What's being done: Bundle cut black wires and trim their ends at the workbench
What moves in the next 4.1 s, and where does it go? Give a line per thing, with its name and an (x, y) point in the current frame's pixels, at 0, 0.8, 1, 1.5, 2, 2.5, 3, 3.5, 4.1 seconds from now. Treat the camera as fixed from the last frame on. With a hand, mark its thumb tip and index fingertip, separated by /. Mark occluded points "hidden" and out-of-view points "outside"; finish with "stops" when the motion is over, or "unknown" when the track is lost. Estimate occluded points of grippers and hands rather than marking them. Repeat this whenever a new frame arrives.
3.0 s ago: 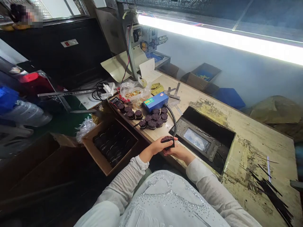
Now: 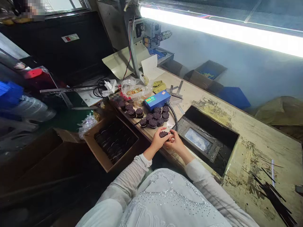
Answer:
left hand: (171, 136)/(166, 129) (169, 140)/(167, 130) (169, 139)/(166, 129) (170, 139)/(166, 129) (169, 140)/(166, 130) (170, 138)/(166, 131) (171, 140)/(167, 134) (170, 141)/(167, 137) (176, 142)/(175, 137)
right hand: (164, 143)/(169, 131) (168, 146)/(164, 132) (168, 147)/(161, 133) (167, 150)/(159, 137) (169, 146)/(161, 134) (176, 140)/(175, 131) (162, 152)/(158, 143) (160, 153)/(157, 147) (164, 150)/(162, 144)

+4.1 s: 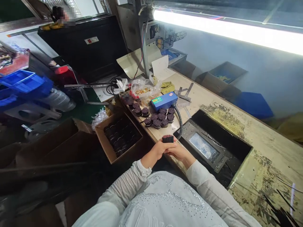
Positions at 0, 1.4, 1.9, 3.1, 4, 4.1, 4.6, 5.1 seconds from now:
bundle of cut black wires: (168, 140) (125, 130) (109, 135) (109, 116) (126, 130) (127, 131) (126, 132) (129, 133)
yellow rubber band: hidden hidden hidden (116, 113) (136, 128) (137, 129) stops
left hand: (177, 145)/(177, 140) (130, 128)/(130, 128) (112, 132)/(112, 132) (115, 115)/(117, 115) (135, 134)/(135, 134) (136, 134)/(137, 134) stops
right hand: (164, 152)/(163, 145) (129, 127)/(129, 122) (145, 89)/(146, 91) (114, 110)/(120, 112) (136, 125)/(141, 129) (136, 127)/(142, 130) (140, 124)/(142, 127) (138, 131)/(139, 132)

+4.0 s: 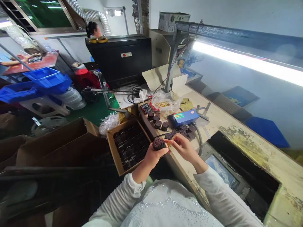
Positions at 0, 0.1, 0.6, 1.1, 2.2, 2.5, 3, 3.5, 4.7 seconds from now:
bundle of cut black wires: (159, 144) (159, 145) (157, 146) (159, 147) (164, 152) (166, 155) (168, 154) hidden (174, 151)
yellow rubber band: (169, 143) (168, 144) (168, 144) (169, 146) (175, 148) (179, 142) (178, 150) (169, 165) (173, 151)
left hand: (168, 150)/(167, 150) (170, 151)/(169, 150) (168, 149)/(166, 148) (169, 150)/(168, 149) (173, 157)/(172, 157) (176, 159)/(175, 158) (178, 162)/(177, 162) unknown
right hand: (170, 141)/(172, 145) (170, 143)/(172, 147) (174, 140)/(173, 143) (171, 147)/(171, 148) (181, 138)/(179, 132) (179, 150)/(184, 125) (184, 163)/(171, 136) (175, 186)/(167, 162) (176, 165)/(174, 164)

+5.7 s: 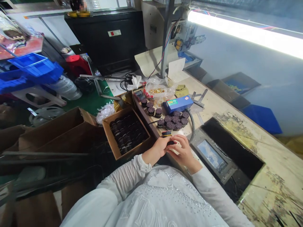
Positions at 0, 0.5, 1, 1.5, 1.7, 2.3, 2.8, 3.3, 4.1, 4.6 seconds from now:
bundle of cut black wires: (168, 137) (169, 137) (170, 137) (171, 140) (166, 139) (162, 139) (170, 141) (170, 143) (170, 142) (173, 141)
yellow rubber band: (167, 135) (168, 137) (169, 137) (170, 143) (165, 142) (162, 142) (170, 145) (170, 146) (170, 145) (173, 144)
thin flat scraper strip: (200, 118) (200, 118) (200, 118) (201, 118) (201, 119) (214, 122) (211, 146) (209, 145) (226, 164) (213, 120)
left hand: (176, 137)/(176, 137) (179, 137)/(177, 136) (180, 139)/(177, 138) (177, 143)/(175, 141) (175, 143)/(173, 142) (171, 144)/(169, 143) (179, 147)/(176, 146) (179, 149)/(176, 148) (179, 148)/(176, 147) (181, 148)/(179, 147)
right hand: (169, 149)/(167, 148) (169, 147)/(168, 149) (171, 150)/(169, 149) (199, 125)/(201, 122) (200, 121)/(204, 121) (219, 126)/(218, 125) (218, 147)/(214, 146) (216, 147)/(213, 145) (236, 166)/(232, 165) (220, 125)/(217, 123)

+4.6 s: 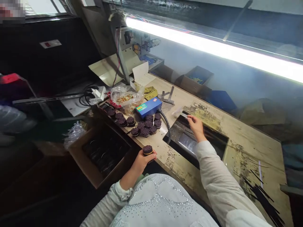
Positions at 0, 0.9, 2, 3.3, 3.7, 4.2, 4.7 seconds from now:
bundle of cut black wires: (148, 151) (162, 156) (166, 157) (188, 139) (187, 138) (187, 137) (217, 146)
thin flat scraper strip: (184, 115) (172, 115) stops
left hand: (157, 154)/(155, 154) (169, 168)/(166, 161) (174, 155)/(176, 148) (163, 153)/(163, 148) stops
right hand: (189, 119)/(187, 117) (160, 170)/(155, 157) (174, 154)/(173, 155) (187, 138)/(188, 138) (186, 136)/(188, 137) (186, 136)/(187, 136) (218, 142)/(219, 145)

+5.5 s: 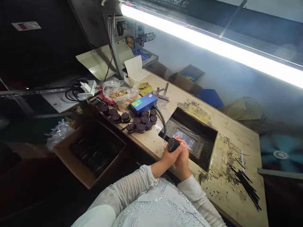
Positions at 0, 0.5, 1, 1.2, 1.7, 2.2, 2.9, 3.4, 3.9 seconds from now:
bundle of cut black wires: (173, 145) (178, 143) (188, 138) (189, 138) (189, 137) (200, 137) (212, 145) (187, 140) (173, 153)
left hand: (183, 145)/(180, 138) (184, 147)/(181, 140) (164, 146)/(164, 139) (164, 145)/(164, 139) (163, 145)/(164, 139) (163, 145)/(164, 139) (164, 145)/(165, 139) (186, 155)/(184, 148) (184, 156)/(183, 149)
right hand: (181, 143)/(178, 142) (185, 140)/(183, 143) (188, 136)/(189, 137) (188, 136)/(189, 136) (188, 135)/(189, 136) (200, 133)/(201, 135) (216, 140)/(217, 144) (193, 137)/(191, 139) (181, 157)/(174, 147)

